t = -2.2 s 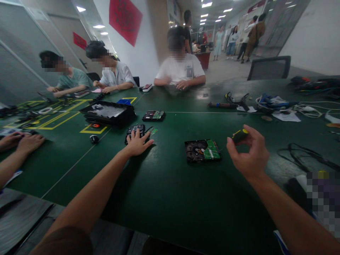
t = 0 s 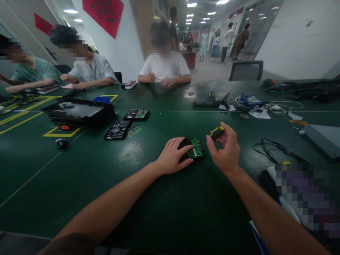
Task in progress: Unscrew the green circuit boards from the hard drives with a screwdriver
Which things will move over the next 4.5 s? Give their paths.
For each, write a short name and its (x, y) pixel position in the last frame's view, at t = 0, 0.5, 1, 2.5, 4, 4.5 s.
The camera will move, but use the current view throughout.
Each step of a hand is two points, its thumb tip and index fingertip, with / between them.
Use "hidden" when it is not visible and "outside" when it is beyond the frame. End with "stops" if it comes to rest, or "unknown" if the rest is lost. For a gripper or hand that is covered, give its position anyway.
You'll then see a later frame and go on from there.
black and yellow screwdriver: (216, 132) (217, 132) (215, 131) (209, 133) stops
right hand: (209, 137)/(221, 122) (209, 137)/(222, 121) (207, 137)/(219, 120) (205, 139)/(213, 121) stops

